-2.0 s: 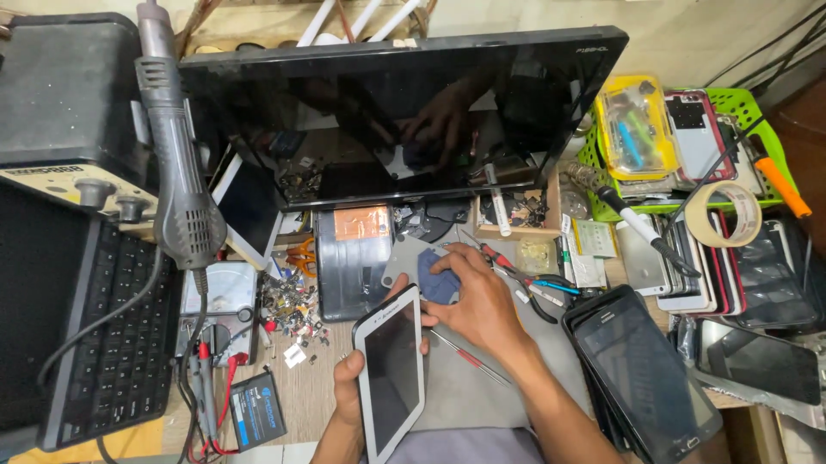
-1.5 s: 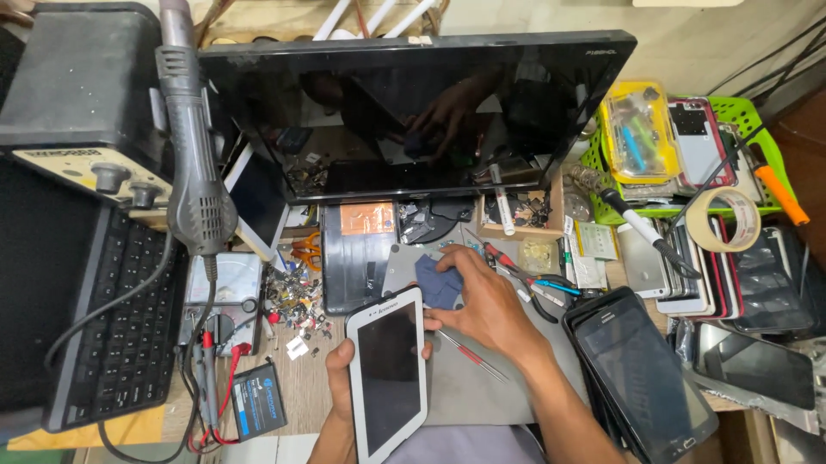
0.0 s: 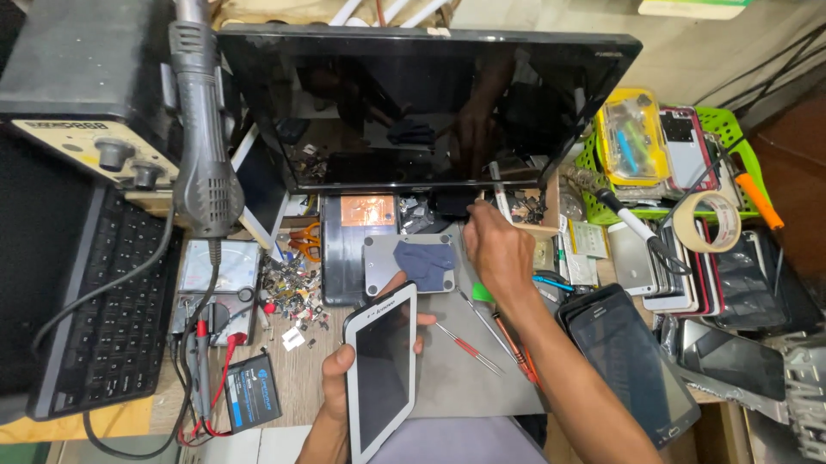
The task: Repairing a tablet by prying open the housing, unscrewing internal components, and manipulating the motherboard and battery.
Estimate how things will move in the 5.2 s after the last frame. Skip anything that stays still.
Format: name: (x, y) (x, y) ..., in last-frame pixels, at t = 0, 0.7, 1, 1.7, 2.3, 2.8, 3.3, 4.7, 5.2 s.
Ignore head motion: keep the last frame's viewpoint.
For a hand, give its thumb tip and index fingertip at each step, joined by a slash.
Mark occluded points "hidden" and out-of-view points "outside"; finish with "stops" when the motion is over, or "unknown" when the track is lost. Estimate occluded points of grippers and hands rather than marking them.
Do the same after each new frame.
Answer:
white-framed tablet with exposed motherboard: (382, 370) (391, 365) (401, 364) (390, 367) (392, 364) (393, 360) (400, 359) (412, 360) (424, 367)
grey metal plate with black feet: (401, 264) (401, 264) (417, 260) (415, 230) (422, 220) stops
blue cleaning cloth: (425, 263) (425, 263) (443, 265) (434, 232) (437, 223) (448, 219) stops
black and gold screen-protector card: hidden hidden (533, 272) (533, 272) (533, 272) (517, 241) (508, 343) (523, 299) (588, 307)
left hand: (353, 348)/(401, 280) (363, 340)/(410, 276) (383, 341)/(427, 279) (377, 350)/(428, 304) (373, 347)/(422, 282) (365, 341)/(421, 274) (373, 339)/(427, 274) (392, 341)/(455, 303) (419, 358)/(465, 323)
right hand: (476, 225)/(471, 211) (559, 283)/(551, 249) (444, 310)/(431, 227) (442, 271)/(426, 201) (441, 254)/(433, 195) (511, 264)/(521, 245) (517, 319)/(496, 265) (529, 330)/(527, 287) (507, 336)/(509, 325)

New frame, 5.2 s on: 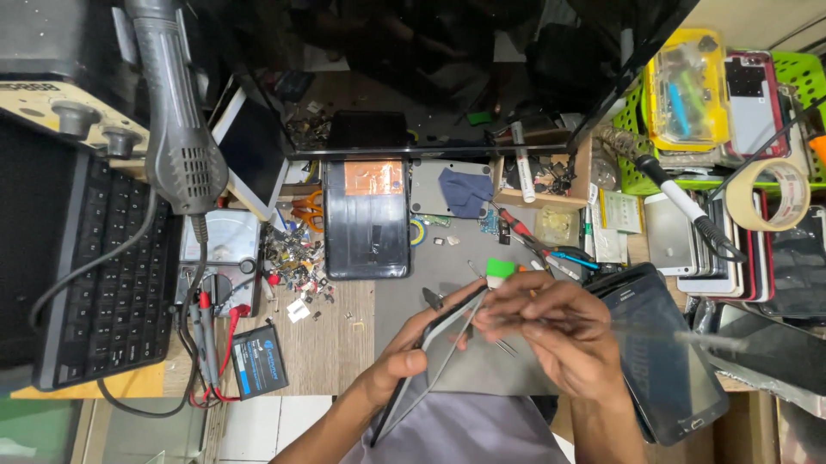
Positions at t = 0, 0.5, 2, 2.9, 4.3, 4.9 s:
black and gold screen-protector card: (632, 333) (612, 389) (594, 376) (603, 343) (563, 361) (541, 393)
left hand: (424, 357)/(478, 310) (442, 363)/(492, 298) (465, 325)/(494, 298) (459, 326)/(488, 291) (468, 337)/(473, 306) (452, 307)/(462, 295)
right hand: (524, 328)/(527, 317) (520, 341)/(497, 331) (536, 352)/(481, 325) (548, 322)/(489, 309) (485, 339)/(469, 330) (459, 347)/(444, 356)

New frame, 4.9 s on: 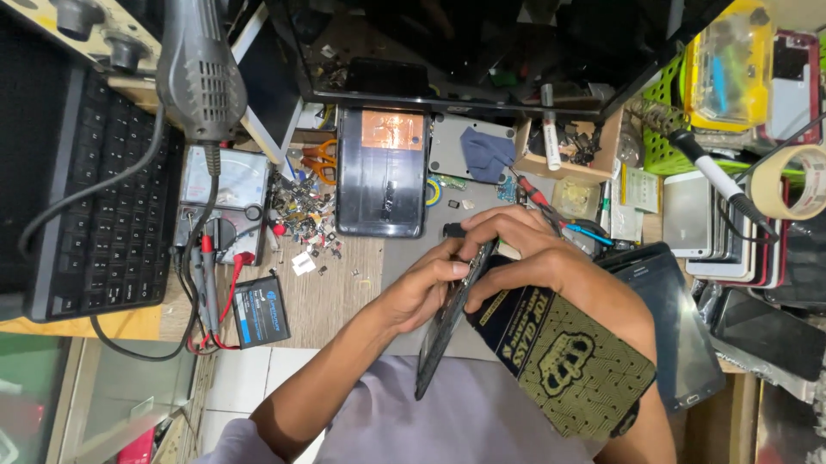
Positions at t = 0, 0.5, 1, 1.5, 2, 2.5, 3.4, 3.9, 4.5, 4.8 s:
black and gold screen-protector card: (563, 353) (545, 383) (522, 411) (513, 437) (505, 450) (500, 456) (531, 445) (581, 200) (541, 213) (532, 213)
left hand: (464, 268)/(474, 258) (478, 286)/(482, 257) (474, 281)/(478, 226) (470, 271)/(472, 235) (477, 276)/(462, 258) (478, 274)/(481, 235) (464, 281)/(452, 214) (475, 290)/(452, 215) (481, 291)/(453, 215) (476, 285)/(450, 215)
right hand: (478, 303)/(463, 312) (458, 324)/(442, 324) (444, 338)/(404, 272) (439, 370)/(404, 286) (439, 389)/(399, 308) (445, 388)/(435, 413) (500, 415)/(446, 416) (525, 252)/(595, 195) (476, 257)/(480, 236) (472, 252)/(474, 231)

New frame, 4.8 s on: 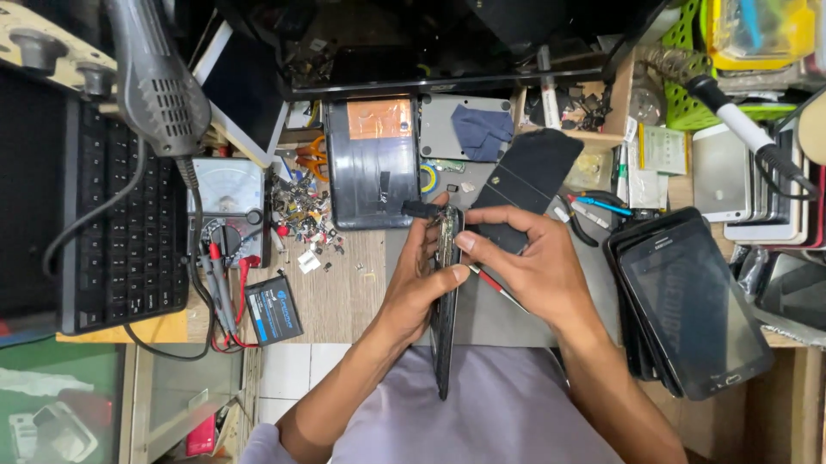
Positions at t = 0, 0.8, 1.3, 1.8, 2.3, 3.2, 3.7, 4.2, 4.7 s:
white-framed tablet with exposed motherboard: (447, 299) (449, 295) (460, 292) (470, 272) (478, 272) (505, 275) (504, 277) (503, 276) (491, 286)
black and gold screen-protector card: (523, 188) (537, 181) (561, 198) (620, 202) (625, 223) (716, 209) (718, 204) (693, 202) (645, 209)
left hand: (468, 270)/(445, 199) (468, 285)/(449, 199) (485, 296)/(446, 208) (500, 316)/(429, 241) (508, 329)/(481, 289) (553, 320)/(523, 270) (555, 322)/(529, 270) (553, 318)/(532, 270) (535, 330)/(486, 276)
right hand: (462, 236)/(464, 213) (465, 240)/(468, 215) (494, 244)/(492, 215) (526, 274)/(534, 234) (543, 297)/(545, 257) (568, 277)/(598, 229) (563, 274)/(598, 228) (559, 279)/(584, 243) (572, 321)/(573, 258)

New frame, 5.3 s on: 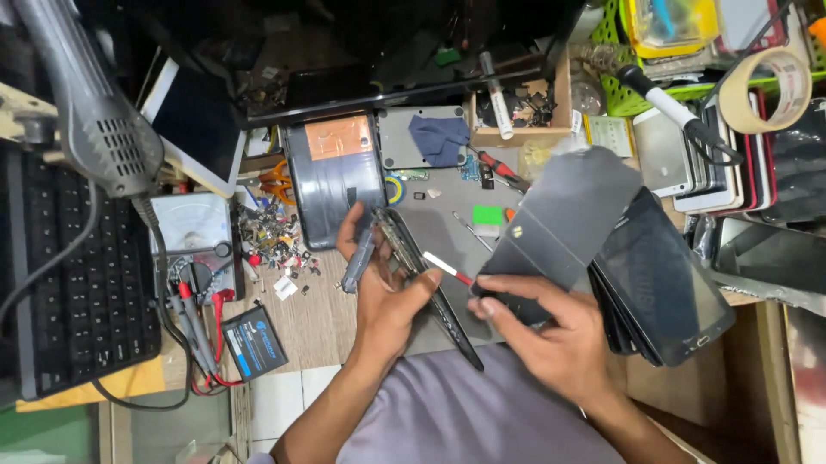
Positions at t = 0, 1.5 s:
white-framed tablet with exposed motherboard: (423, 286) (395, 290)
black and gold screen-protector card: (558, 232) (539, 414)
left hand: (436, 269)/(364, 207) (386, 273)/(317, 241)
right hand: (484, 304)/(481, 286) (483, 375)/(480, 340)

